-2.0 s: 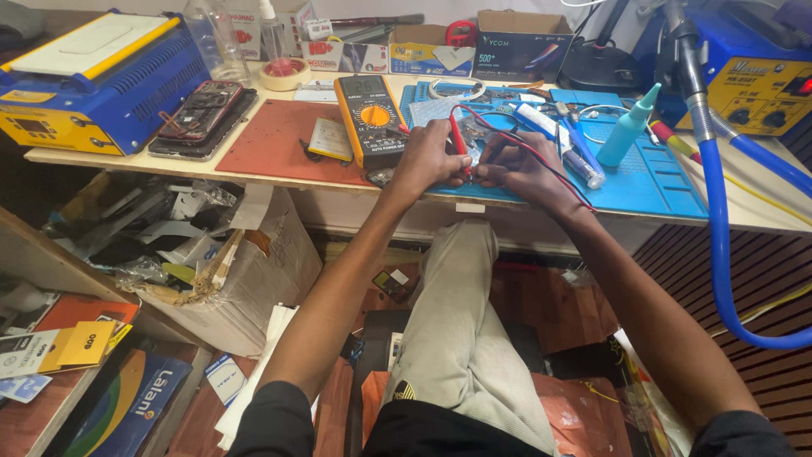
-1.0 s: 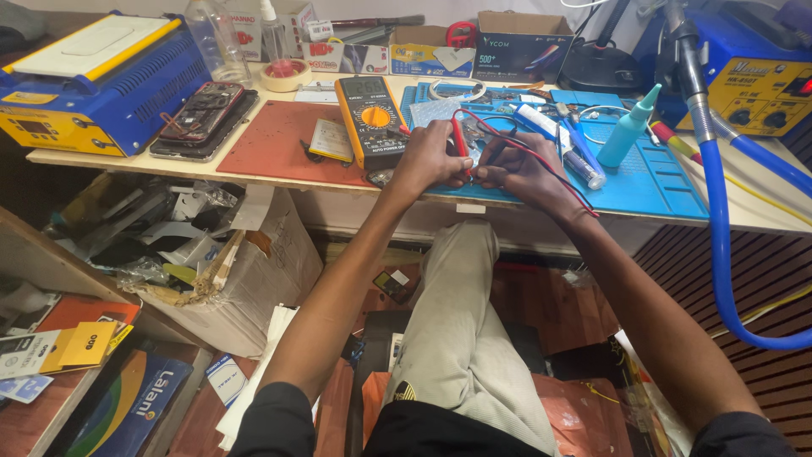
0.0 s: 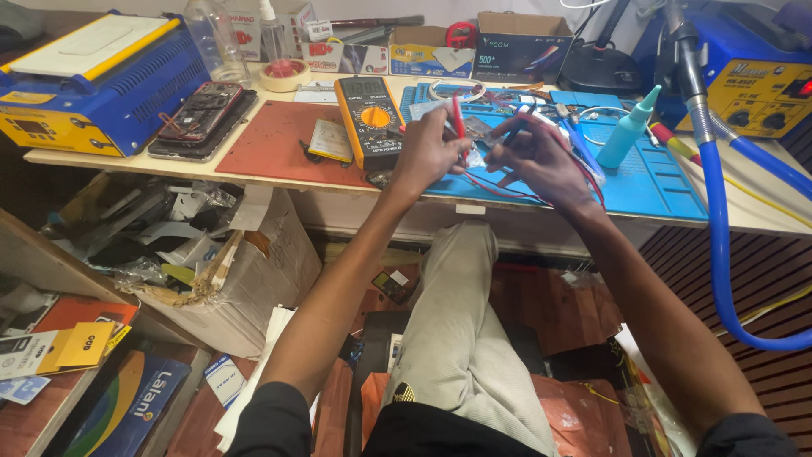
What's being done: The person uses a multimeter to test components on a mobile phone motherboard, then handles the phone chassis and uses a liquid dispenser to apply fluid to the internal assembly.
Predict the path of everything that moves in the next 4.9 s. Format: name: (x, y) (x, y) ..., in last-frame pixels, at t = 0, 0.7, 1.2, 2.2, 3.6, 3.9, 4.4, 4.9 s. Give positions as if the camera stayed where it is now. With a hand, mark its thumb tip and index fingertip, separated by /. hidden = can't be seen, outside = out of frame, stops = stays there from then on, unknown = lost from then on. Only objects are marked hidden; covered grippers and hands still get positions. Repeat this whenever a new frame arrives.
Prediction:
orange and black multimeter: (372, 121) (376, 122) (382, 125) (395, 104) stops
red multimeter probe: (458, 123) (514, 143) (557, 143) (380, 314) hidden hidden hidden hidden
black multimeter probe: (502, 128) (526, 119) (589, 90) (401, 300) (358, 391) (358, 391) hidden hidden
left hand: (472, 139)/(462, 130) (384, 107)/(364, 98) (393, 129)/(349, 98) (397, 104)/(373, 89) (401, 125)/(391, 109) (355, 156)/(351, 143) stops
right hand: (493, 149)/(494, 136) (514, 123)/(512, 146) (571, 82)/(566, 108) (411, 350)/(396, 315) (514, 148)/(514, 141) (514, 146)/(511, 140) (551, 133)/(538, 124) (560, 141)/(553, 127)

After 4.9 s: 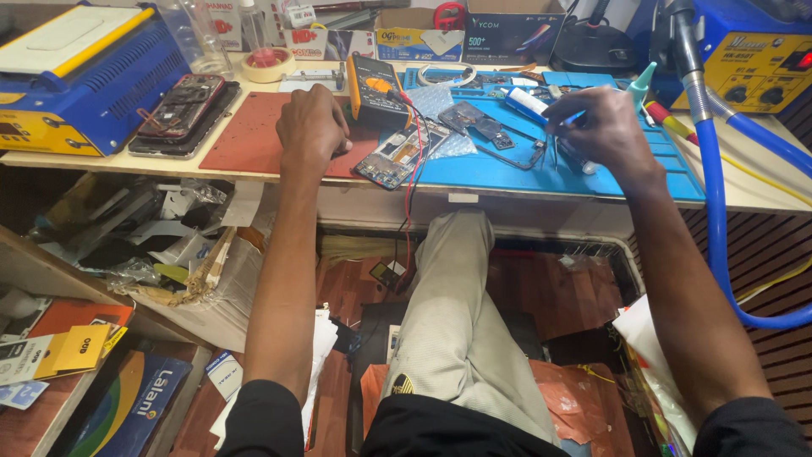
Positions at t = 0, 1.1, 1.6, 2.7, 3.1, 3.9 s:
opened phone chassis: (401, 154) (402, 151) (402, 149) (451, 139) (476, 125) (472, 162)
left hand: (344, 142)/(338, 134) (443, 156)/(421, 132) (451, 160)/(414, 142) (456, 168)/(430, 108) (447, 130)/(425, 127) (468, 134)/(448, 106)
right hand: (550, 124)/(542, 110) (504, 156)/(496, 145) (537, 146)/(543, 130) (486, 137)/(485, 111) (531, 110)/(521, 97) (499, 144)/(482, 120)

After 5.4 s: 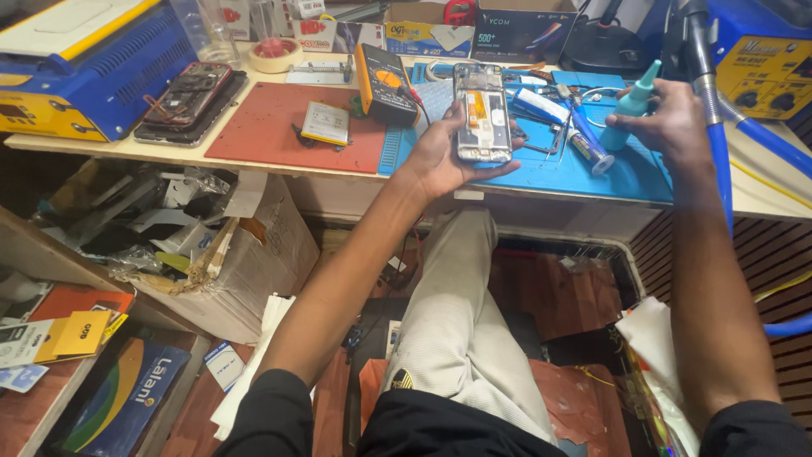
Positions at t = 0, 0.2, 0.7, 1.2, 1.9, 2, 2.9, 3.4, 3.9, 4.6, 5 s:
teal liquid dispenser bottle: (629, 110) (610, 87) (532, 128) (523, 133) (570, 89) (585, 84) (626, 109) (623, 109) (635, 91) stops
left hand: (464, 104)/(490, 99) (454, 102)/(490, 100) (441, 99)/(482, 98) (435, 97)/(483, 98) (433, 97)/(486, 104) (435, 97)/(487, 105) (441, 97)/(485, 105) stops
right hand: (604, 120)/(635, 88) (594, 96)/(631, 67) (515, 146)/(512, 110) (517, 147)/(509, 115) (586, 77)/(580, 63) (623, 52)/(599, 58) (604, 118)/(645, 106) (595, 124)/(647, 95) (632, 97)/(690, 60) (584, 119)/(584, 110) (585, 119)/(587, 115)

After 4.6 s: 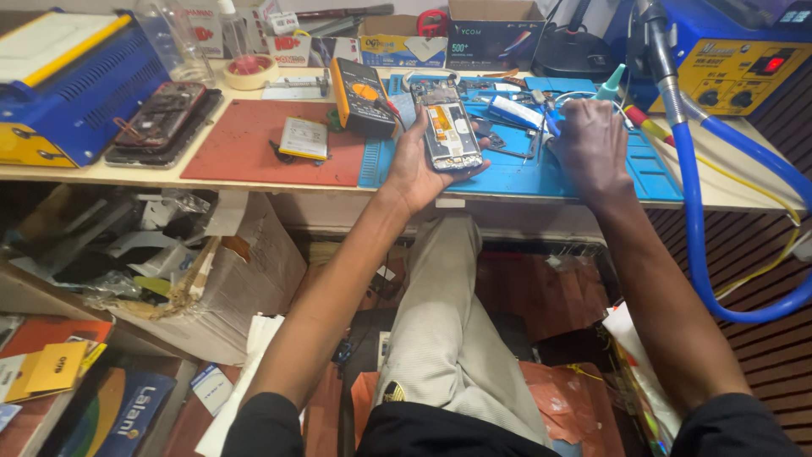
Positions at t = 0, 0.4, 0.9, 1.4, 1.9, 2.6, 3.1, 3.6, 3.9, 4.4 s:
opened phone chassis: (445, 123) (449, 123) (449, 124) (444, 119) (411, 106) (407, 105) (403, 103) (399, 99) (404, 99) (406, 100)
blue cleaning brush: (552, 124) (553, 120) (550, 108) (558, 56) (473, 133) (468, 136) (463, 145) (484, 129) (476, 134) (486, 127)
left hand: (417, 105)/(464, 111) (420, 103)/(467, 109) (420, 105)/(467, 109) (409, 104)/(458, 104) (381, 107)/(428, 89) (377, 104)/(413, 85) (379, 104)/(416, 86) stops
right hand: (557, 124)/(558, 116) (559, 124)/(560, 120) (555, 121)/(569, 108) (566, 99)/(570, 66) (483, 146)/(467, 127) (475, 147)/(462, 130) (470, 160)/(457, 141) (487, 138)/(477, 121) (481, 143)/(470, 125) (487, 138)/(476, 122)

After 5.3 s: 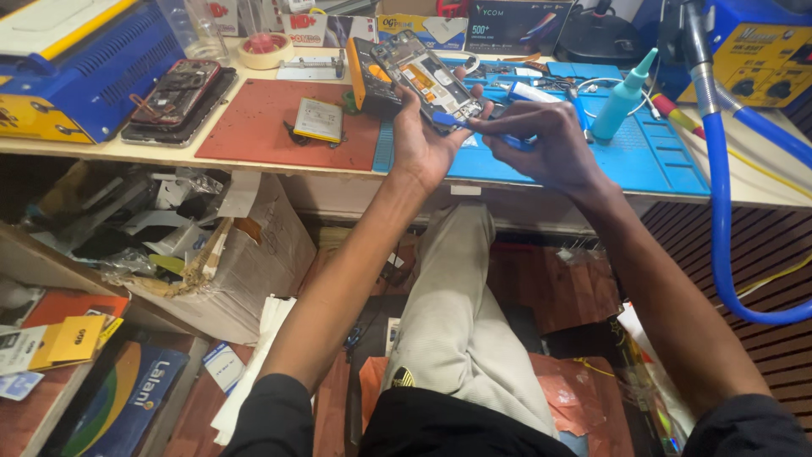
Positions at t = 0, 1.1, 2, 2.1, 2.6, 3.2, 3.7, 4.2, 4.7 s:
opened phone chassis: (426, 83) (429, 81) (433, 81) (433, 86) (435, 87) (446, 95) (475, 122) (477, 128) (478, 130)
blue cleaning brush: (482, 131) (489, 127) (487, 130) (524, 113) (526, 114) (553, 98) (558, 127) (591, 136) (591, 136)
left hand: (396, 86)/(439, 68) (398, 86)/(441, 69) (406, 88)/(447, 68) (408, 87)/(448, 71) (410, 88)/(448, 71) (421, 89)/(459, 84) (487, 132)/(485, 120) (471, 130)/(449, 103) (433, 133)/(426, 94)
right hand: (499, 138)/(484, 117) (500, 141)/(481, 121) (505, 140)/(488, 118) (526, 128)/(511, 104) (531, 128)/(514, 105) (554, 107)/(550, 90) (556, 113)/(548, 98) (494, 145)/(493, 133) (462, 235)/(437, 201)

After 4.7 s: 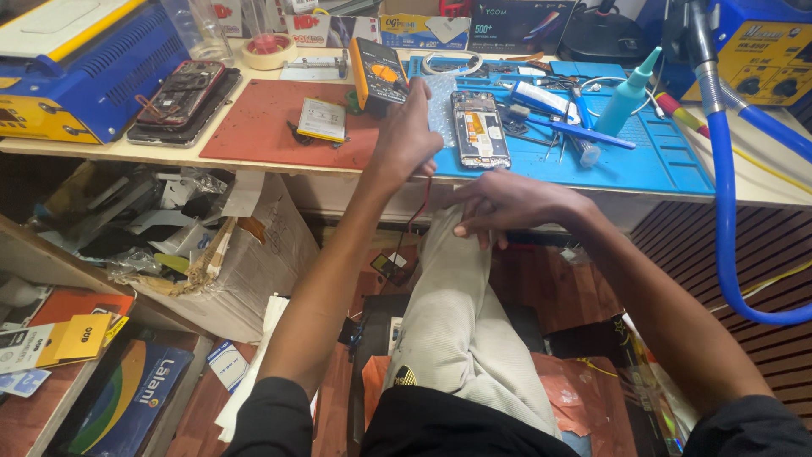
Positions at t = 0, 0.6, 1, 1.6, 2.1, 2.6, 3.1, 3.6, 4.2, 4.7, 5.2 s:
orange and black multimeter: (379, 76) (379, 76) (383, 88) (424, 65) (460, 79) (474, 70) (461, 77) (416, 89) (401, 104) (394, 98) (394, 98)
small green spool: hidden hidden hidden (352, 100) (352, 100) (368, 94) (392, 90) hidden hidden hidden hidden
left hand: (433, 134)/(426, 94) (451, 126)/(449, 133) (384, 90)/(352, 84) (415, 105)/(406, 87) (429, 109)/(424, 89) (366, 90)/(367, 87) (381, 86)/(381, 73) (417, 81)/(405, 75) (396, 93)/(366, 96) (504, 178)/(496, 178) (474, 87)/(488, 96)
right hand: (462, 235)/(438, 201) (438, 219)/(426, 210) (444, 211)/(441, 221) (463, 140)/(449, 147) (475, 121)/(453, 119) (492, 109)/(470, 107) (484, 113)/(459, 114) (481, 112)/(459, 132) (495, 108)/(470, 123) (510, 87)/(491, 106) (492, 95)/(469, 105)

